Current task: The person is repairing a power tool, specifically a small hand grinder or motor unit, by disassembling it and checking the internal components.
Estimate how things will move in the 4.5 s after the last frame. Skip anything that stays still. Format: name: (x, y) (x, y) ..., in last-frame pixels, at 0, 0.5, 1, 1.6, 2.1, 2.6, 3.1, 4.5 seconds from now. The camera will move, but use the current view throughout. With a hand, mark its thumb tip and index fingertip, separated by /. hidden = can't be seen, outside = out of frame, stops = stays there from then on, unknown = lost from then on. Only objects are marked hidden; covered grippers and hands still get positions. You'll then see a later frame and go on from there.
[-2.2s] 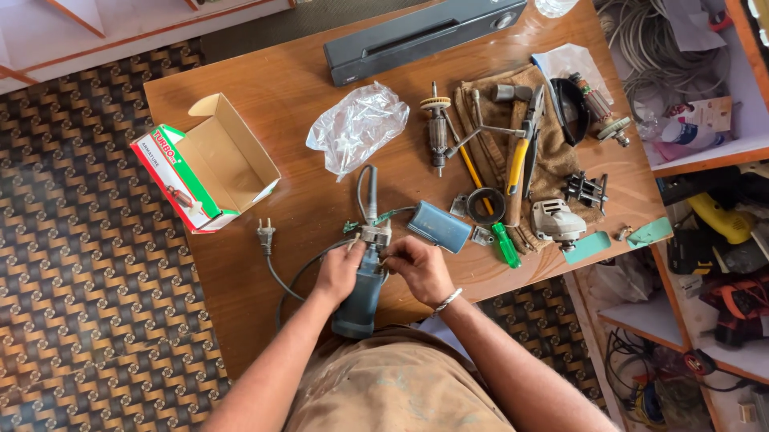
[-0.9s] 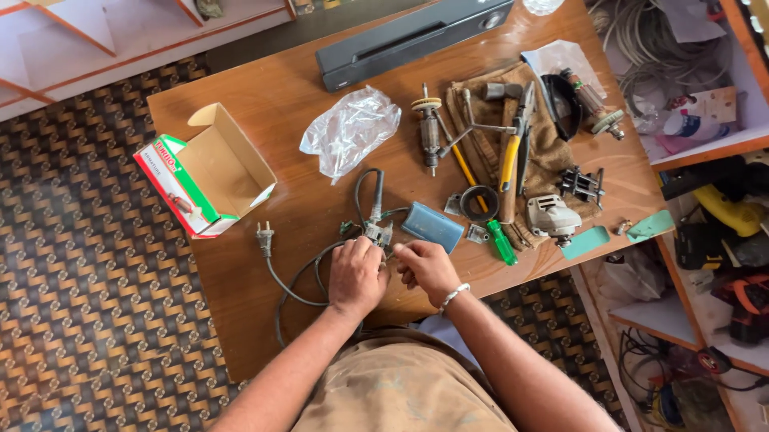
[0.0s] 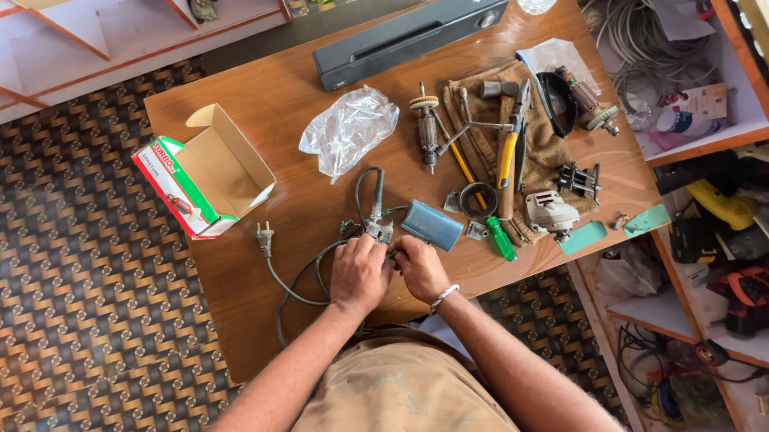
blue angle grinder body with cord: (371, 262) (371, 261) (381, 279) (366, 289) (345, 294) (345, 293) (343, 293) (339, 293)
small carbon brush holder: hidden hidden hidden (417, 242) (418, 261) (413, 263) (403, 270) hidden
left hand: (387, 263)/(382, 255) (385, 262)/(380, 263) (384, 294)/(374, 294) (361, 268)/(356, 271) (318, 263)/(325, 273) (326, 260)/(329, 261) (324, 262)/(318, 250) (369, 297)/(368, 294)
right hand: (395, 252)/(392, 251) (396, 257)/(394, 250) (397, 249)/(400, 238) (417, 245)/(413, 246) (430, 261)/(429, 263) (424, 266)/(419, 264) (415, 274)/(406, 266) (404, 316)/(397, 310)

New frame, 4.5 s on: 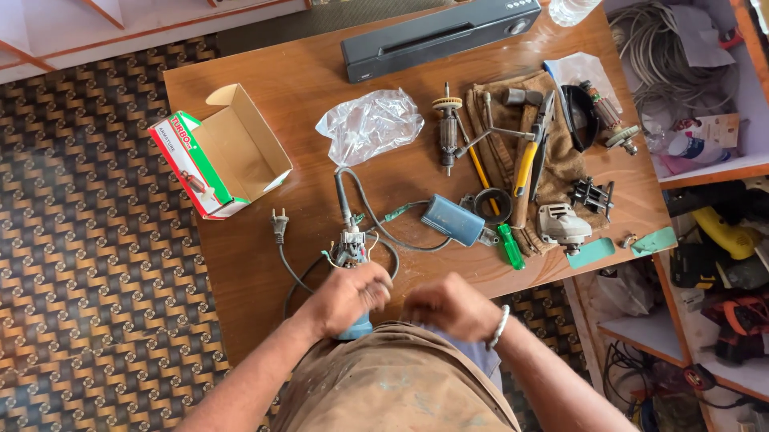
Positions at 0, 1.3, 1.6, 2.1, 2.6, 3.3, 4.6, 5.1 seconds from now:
blue angle grinder body with cord: (352, 283) (353, 289) (350, 289) (355, 285) (365, 274) (351, 263) (365, 274) (365, 274)
green screwdriver handle: (511, 246) (511, 246) (511, 246) (511, 246) (511, 246) (566, 250) (611, 295) (558, 327)
yellow screwdriver shaft: (478, 168) (478, 168) (478, 168) (478, 168) (478, 168) (508, 186) (336, 360) (331, 390)
left hand: (382, 290)/(381, 287) (312, 254)/(326, 266) (327, 248)/(322, 242) (354, 234)/(343, 233) (387, 265)/(356, 231) (352, 250)/(337, 227) (280, 376)/(345, 396) (257, 419)/outside
right hand: (415, 312)/(409, 305) (409, 254)/(405, 260) (390, 253)/(395, 241) (364, 256)/(371, 258) (459, 247)/(457, 239) (570, 261)/(580, 246) (711, 264)/(622, 268) (608, 317)/(576, 310)

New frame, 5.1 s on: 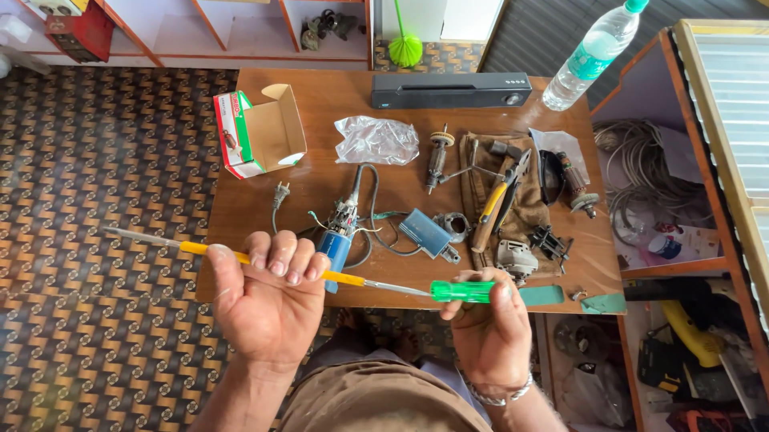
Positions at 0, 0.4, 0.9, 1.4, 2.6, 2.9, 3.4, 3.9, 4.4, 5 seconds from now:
green screwdriver handle: (464, 292) (445, 289) (386, 273) (365, 299) (509, 224) (467, 189) (422, 177) (414, 181) (376, 166) (376, 175)
yellow screwdriver shaft: (269, 263) (254, 248) (235, 214) (279, 229) (427, 237) (398, 191) (372, 190) (368, 190) (349, 180) (343, 183)
left hand: (211, 242)/(257, 272) (194, 226)/(238, 254) (181, 183)/(219, 220) (247, 194)/(264, 233) (351, 237)/(340, 220) (350, 232)/(343, 213) stops
right hand: (502, 287)/(480, 279) (475, 295)/(460, 280) (406, 280)/(391, 263) (364, 298)/(363, 291) (561, 240)/(514, 223) (533, 202)/(465, 195) (462, 175)/(425, 184) (448, 183)/(417, 193) (389, 171)/(388, 169) (393, 167)/(387, 179)

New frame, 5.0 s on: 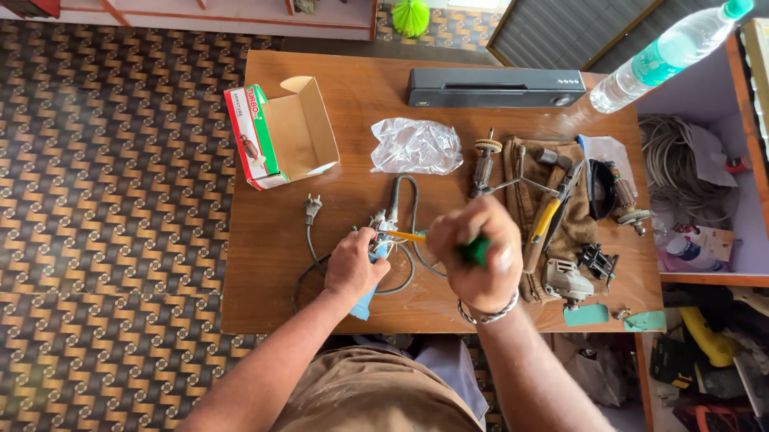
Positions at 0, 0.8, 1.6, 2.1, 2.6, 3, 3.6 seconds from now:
green screwdriver handle: (472, 251) (488, 230) (463, 232) (466, 231) (455, 238) (454, 240) (491, 217)
yellow screwdriver shaft: (406, 236) (419, 231) (410, 234) (416, 232) (411, 236) (409, 236) (424, 224)
left hand: (382, 259)/(373, 237) (370, 237)/(368, 232) stops
right hand: (504, 249)/(472, 245) (485, 217)/(501, 213) (447, 243)/(460, 216) (464, 230)/(473, 211) (460, 249)/(462, 231) (454, 252)/(455, 237) (483, 224)/(497, 192)

